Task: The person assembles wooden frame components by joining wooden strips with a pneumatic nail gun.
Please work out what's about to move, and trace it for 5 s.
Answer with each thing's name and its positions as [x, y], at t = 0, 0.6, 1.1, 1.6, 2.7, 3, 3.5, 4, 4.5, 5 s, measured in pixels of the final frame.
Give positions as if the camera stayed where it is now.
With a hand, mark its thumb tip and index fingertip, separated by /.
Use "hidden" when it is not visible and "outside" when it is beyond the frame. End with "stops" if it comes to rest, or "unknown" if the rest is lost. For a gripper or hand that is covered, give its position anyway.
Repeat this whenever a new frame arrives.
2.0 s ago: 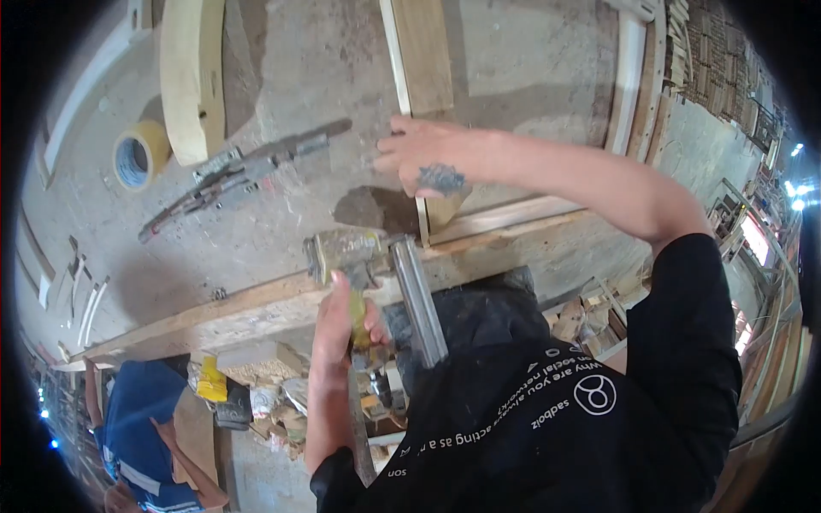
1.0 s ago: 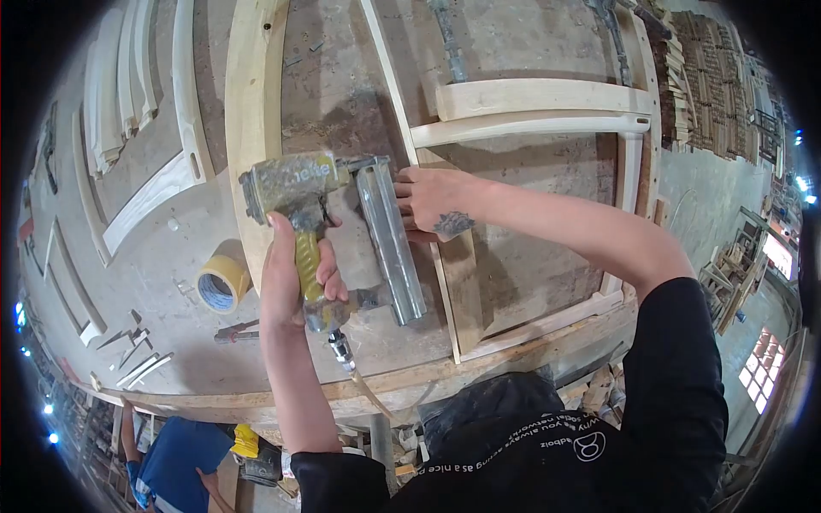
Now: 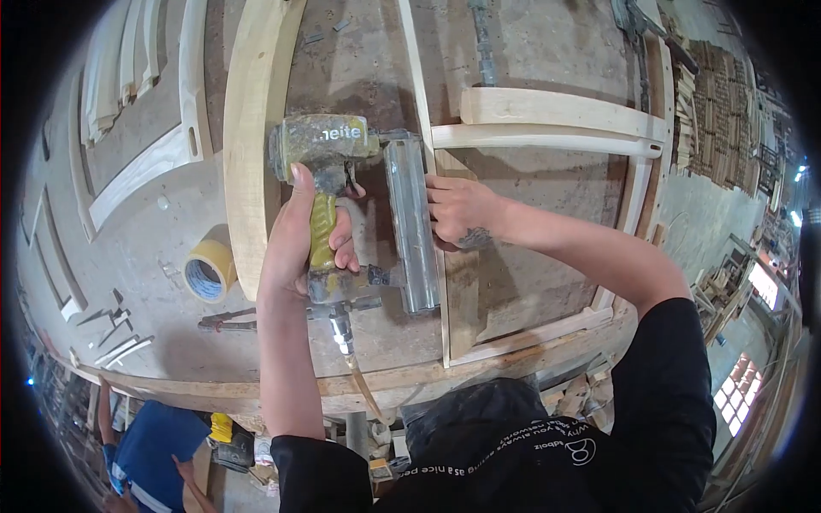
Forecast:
yellow-green pneumatic nail gun: [333, 182] [301, 300] [334, 370] [347, 370] stops
assembled pale wooden frame: [536, 233] [533, 236] [536, 235] [536, 235] [553, 252] [557, 273] [404, 368] [282, 460] [187, 448] [151, 396]
left hand: [294, 163]/[359, 201] [255, 324]/[323, 329] [356, 393]/[317, 387] [407, 237]/[399, 221] [479, 286]/[414, 262] [475, 289]/[404, 268] [449, 483]/[424, 458] outside outside outside
right hand: [424, 234]/[406, 219] [421, 231]/[432, 227] [645, 126]/[655, 118] unknown

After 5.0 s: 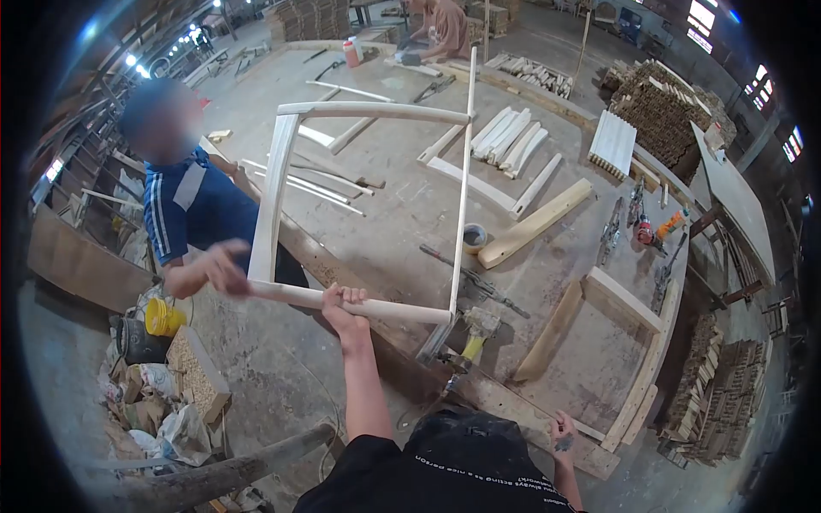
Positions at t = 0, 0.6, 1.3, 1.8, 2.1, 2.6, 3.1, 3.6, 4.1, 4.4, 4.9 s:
left hand: [332, 284]/[337, 295] [327, 254]/[329, 262] [398, 281]/[406, 295] [396, 292]/[392, 303] [397, 290]/[392, 298] [400, 290]/[394, 296] [399, 289]/[394, 293] [303, 241]/[304, 242] [296, 199]/[283, 201] [287, 202]/[284, 202] [357, 300]/[349, 302]
right hand: [555, 420]/[559, 412] [544, 439]/[549, 431] [531, 437]/[539, 428] [521, 444]/[536, 432] [513, 437]/[534, 428] [509, 431]/[528, 430] [428, 303]/[428, 305] [383, 280]/[386, 286] [384, 283]/[385, 285] stops

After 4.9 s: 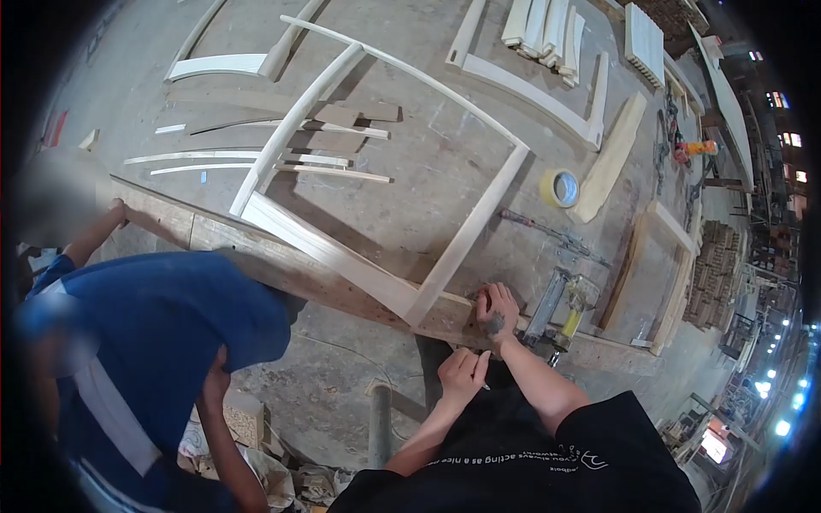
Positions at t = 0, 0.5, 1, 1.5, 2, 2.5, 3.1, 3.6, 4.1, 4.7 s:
left hand: [486, 355]/[476, 363] [501, 401]/[499, 402] [578, 410]/[569, 418] [527, 344]/[516, 349] [508, 287]/[497, 295] [503, 285]/[491, 293] [498, 287]/[488, 295] [504, 291]/[493, 299] [514, 313]/[502, 316] [406, 409]/[403, 414]
right hand: [482, 295]/[484, 292] [520, 319]/[520, 317] [639, 349]/[637, 342] [631, 334]/[631, 331] [630, 328]/[629, 326] [627, 328]/[627, 326] [625, 328]/[625, 326] [631, 332]/[632, 329] [560, 426]/[562, 424] [560, 394]/[556, 393]

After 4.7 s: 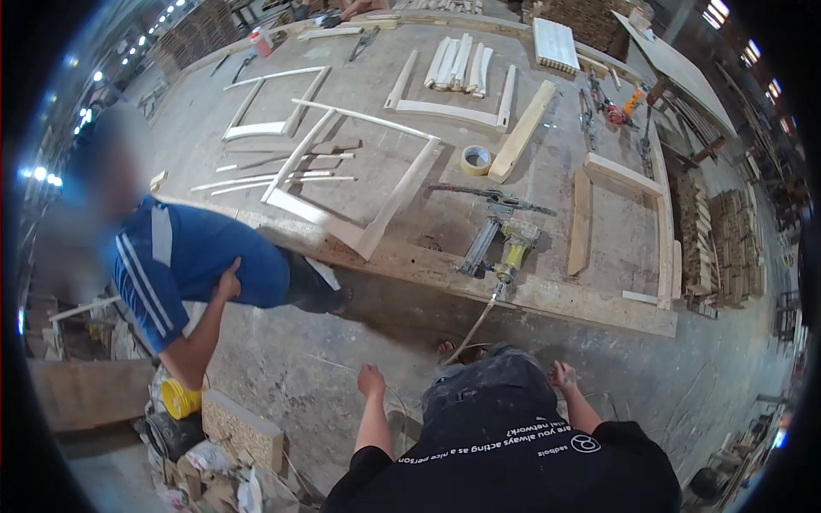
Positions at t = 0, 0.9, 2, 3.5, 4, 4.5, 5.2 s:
left hand: [375, 362]/[374, 371] [376, 422]/[374, 424] [297, 440]/[300, 445] [147, 342]/[149, 348] [104, 277]/[106, 280] [115, 295]/[117, 300] [92, 251]/[93, 253]
right hand: [552, 363]/[551, 367] [489, 382]/[492, 384] [381, 399]/[390, 405] [176, 298]/[180, 305] [147, 279]/[152, 282] [113, 232]/[116, 234] [118, 229]/[122, 229]

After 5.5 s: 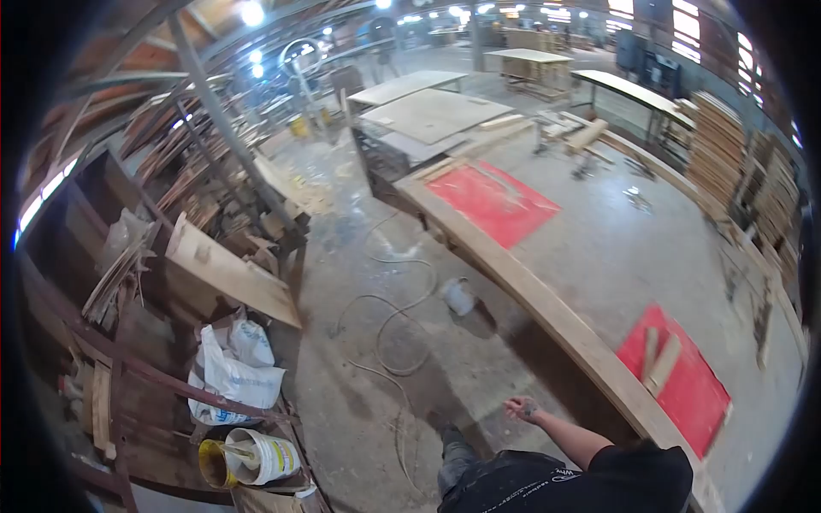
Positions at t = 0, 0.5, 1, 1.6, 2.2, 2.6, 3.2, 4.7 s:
left hand: [447, 497]/[444, 501] [322, 292]/[322, 298] [318, 257]/[317, 264] [295, 161]/[295, 165] [299, 157]/[297, 163] [305, 122]/[304, 126] [326, 111]/[324, 113] [430, 64]/[430, 66]
right hand: [504, 403]/[503, 406] [460, 338]/[465, 345] [365, 188]/[367, 193] [351, 182]/[353, 188] [328, 125]/[329, 127] [327, 106]/[327, 106] [351, 87]/[352, 86] [423, 73]/[422, 74]

